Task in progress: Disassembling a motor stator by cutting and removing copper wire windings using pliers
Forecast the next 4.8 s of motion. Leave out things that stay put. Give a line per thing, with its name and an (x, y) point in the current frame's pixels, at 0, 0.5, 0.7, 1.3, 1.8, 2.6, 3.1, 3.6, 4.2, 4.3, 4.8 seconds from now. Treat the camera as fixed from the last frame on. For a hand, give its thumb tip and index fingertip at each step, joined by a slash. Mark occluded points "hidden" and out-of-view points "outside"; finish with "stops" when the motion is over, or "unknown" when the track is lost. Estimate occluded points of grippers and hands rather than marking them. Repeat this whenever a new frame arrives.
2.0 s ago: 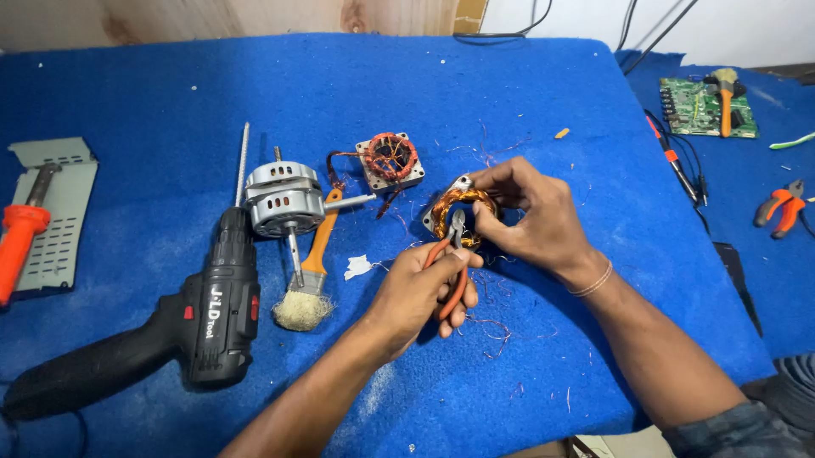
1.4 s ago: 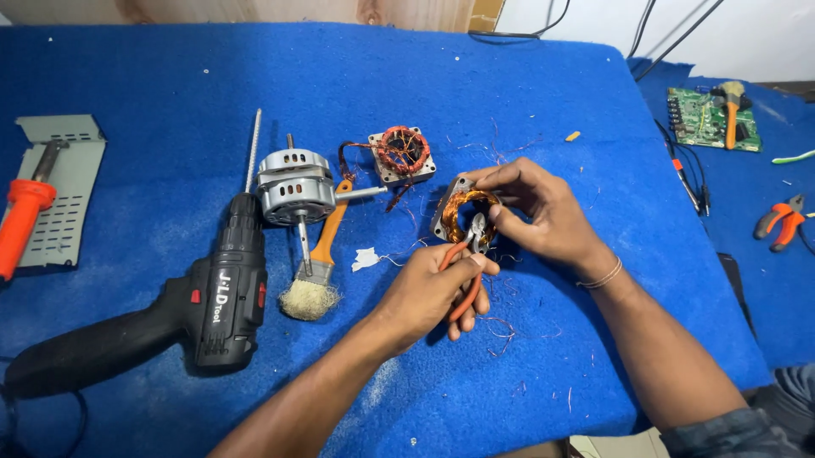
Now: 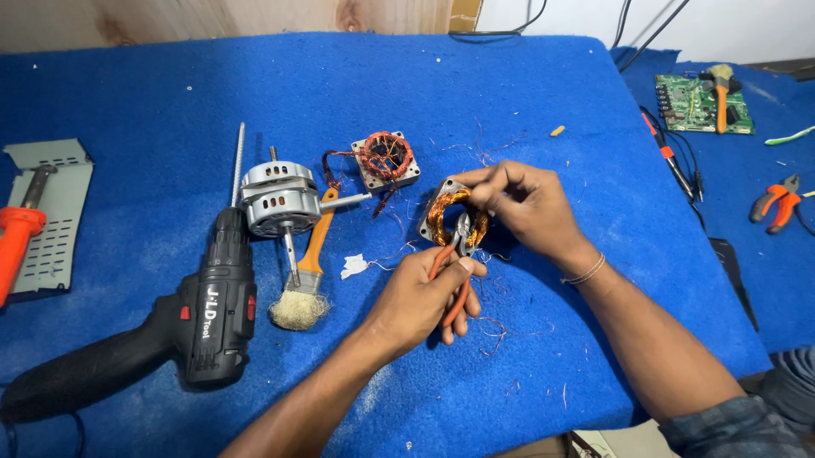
orange-handled cutting pliers: (455, 261) (453, 260) (452, 259) (458, 262) (463, 267) (464, 270) stops
left hand: (473, 259)/(482, 275) (469, 258)/(479, 272) (466, 260)/(479, 268) (470, 262)/(486, 269) (478, 272)/(490, 277) (484, 275)/(490, 284) (485, 276)/(491, 285) stops
right hand: (469, 194)/(479, 201) (478, 190)/(466, 173) (474, 200)/(457, 179) (478, 216)/(461, 188) (478, 226)/(462, 192) (480, 221)/(464, 190) (478, 228)/(462, 194) (473, 224)/(457, 194) (482, 228)/(455, 196) (486, 233)/(454, 197) (477, 222)/(451, 195)

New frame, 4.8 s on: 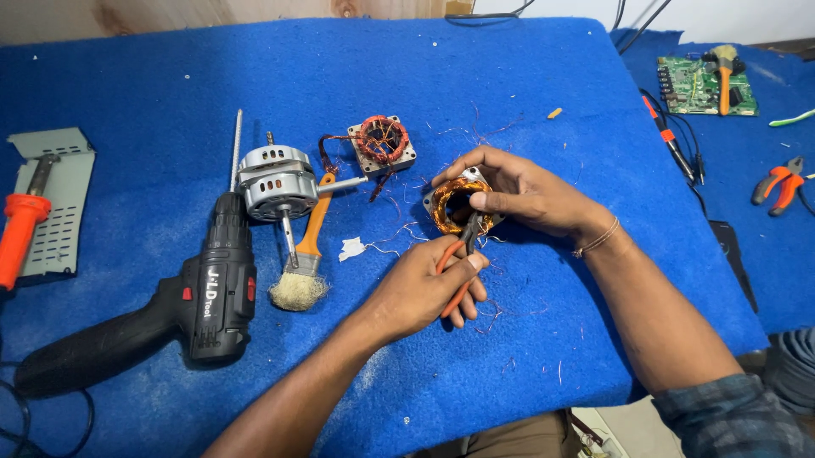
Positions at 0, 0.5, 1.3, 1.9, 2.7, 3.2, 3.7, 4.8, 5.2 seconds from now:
square motor stator with copper windings: (462, 205) (463, 204) (463, 204) (462, 202) (473, 186) (503, 167) (530, 145) (509, 167) (497, 187)
orange-handled cutting pliers: (461, 256) (461, 256) (462, 255) (462, 254) (462, 256) (469, 259) (467, 256) (464, 252) (463, 240)
left hand: (482, 259)/(486, 271) (483, 260)/(486, 271) (481, 262)/(486, 270) (481, 264)/(488, 270) (480, 264)/(485, 271) (491, 271)/(489, 284) (489, 268)/(488, 280) (487, 254)/(486, 270) (483, 253)/(485, 247)
right hand: (472, 203)/(447, 176) (472, 204)/(446, 175) (471, 207)/(443, 175) (470, 208)/(443, 179) (483, 191)/(478, 153) (524, 157)/(498, 124) (541, 120)/(487, 126) (535, 115)/(468, 150) (523, 127)/(452, 176)

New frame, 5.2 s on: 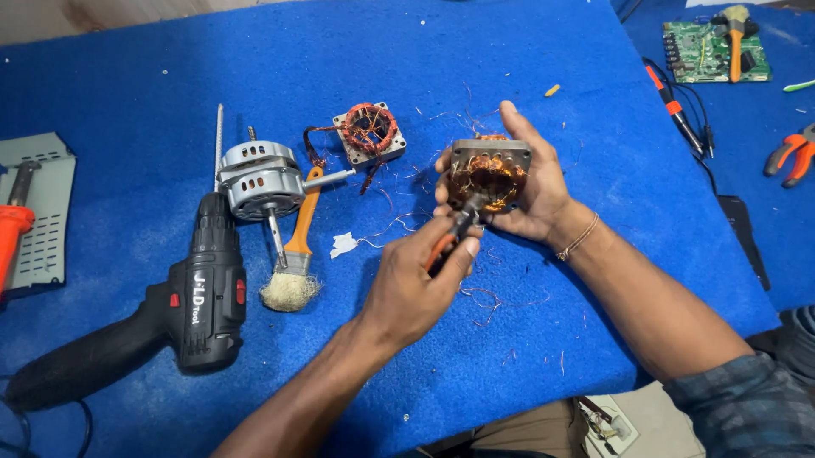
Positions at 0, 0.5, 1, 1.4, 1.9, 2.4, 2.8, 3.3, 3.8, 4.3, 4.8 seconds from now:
square motor stator with copper windings: (489, 174) (471, 193) stops
right hand: (513, 109)/(441, 164) (481, 120)/(431, 191) (476, 123)/(429, 176) (470, 123)/(423, 183) (466, 120)/(423, 182) (469, 123)/(427, 182) (472, 124)/(428, 186) (476, 125)/(426, 194) (472, 126)/(426, 192) (476, 124)/(425, 193) (472, 118)/(424, 189)

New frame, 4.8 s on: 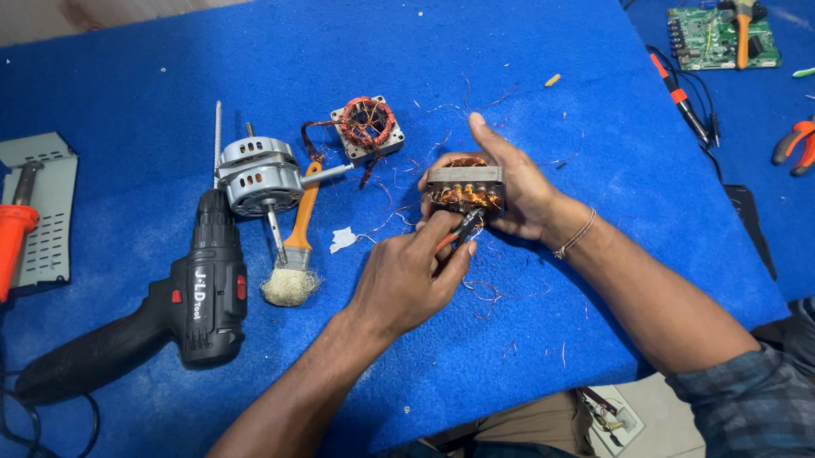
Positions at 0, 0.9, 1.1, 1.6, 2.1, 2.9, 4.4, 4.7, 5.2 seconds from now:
left hand: (469, 252)/(464, 231) (473, 253)/(469, 244) (472, 251)/(466, 244) (474, 252)/(469, 244) (478, 253)/(471, 243) (473, 253)/(468, 246) stops
right hand: (468, 109)/(421, 182) (456, 116)/(425, 167) (464, 115)/(421, 175) (460, 116)/(421, 171) (499, 96)/(424, 162) (485, 110)/(418, 156) (472, 128)/(410, 162) stops

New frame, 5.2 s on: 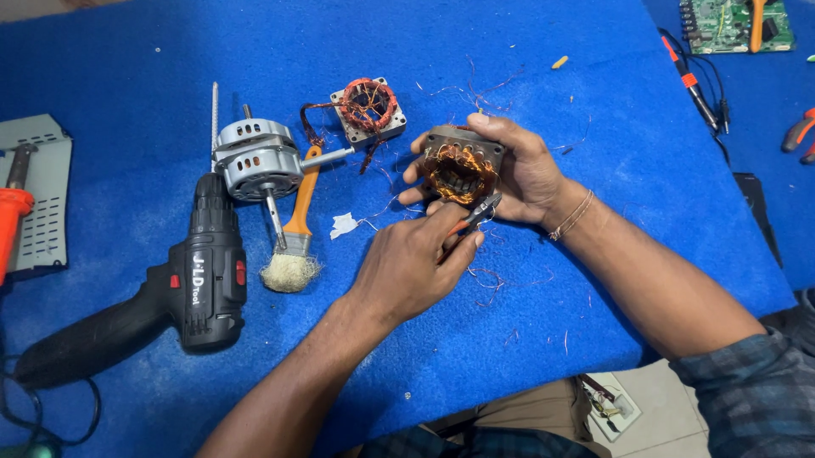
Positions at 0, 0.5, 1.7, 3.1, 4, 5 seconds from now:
square motor stator with copper windings: (462, 167) (459, 170) (455, 176) stops
right hand: (475, 116)/(411, 150) (472, 125)/(412, 153) (462, 138)/(402, 160) stops

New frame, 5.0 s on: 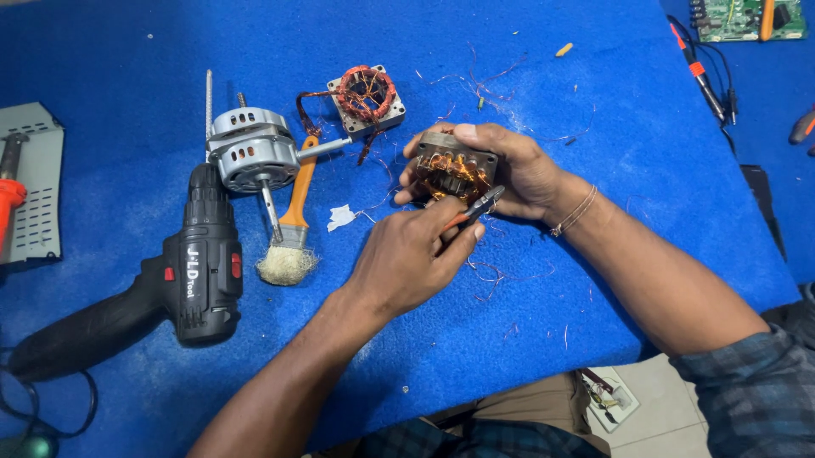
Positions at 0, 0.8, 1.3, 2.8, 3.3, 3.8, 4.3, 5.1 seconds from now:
square motor stator with copper windings: (455, 169) (450, 173) (448, 171) (457, 155) (454, 172) (441, 172) (461, 145) (484, 136)
orange-handled cutting pliers: (467, 215) (447, 205) (449, 211) (393, 178) (393, 184) (389, 182) (360, 160) (385, 168)
left hand: (474, 233)/(467, 231) (467, 217)/(457, 208) (462, 214)/(451, 216) (406, 155)/(424, 181) (424, 180)/(419, 169) (413, 185)/(404, 191) (391, 169)/(394, 161) (390, 150)/(409, 171)
right hand: (460, 132)/(403, 154) (454, 144)/(402, 159) (454, 140)/(401, 157) (468, 118)/(416, 125) (461, 140)/(410, 145) (450, 169)/(412, 137) (472, 108)/(424, 110) (504, 72)/(439, 104)

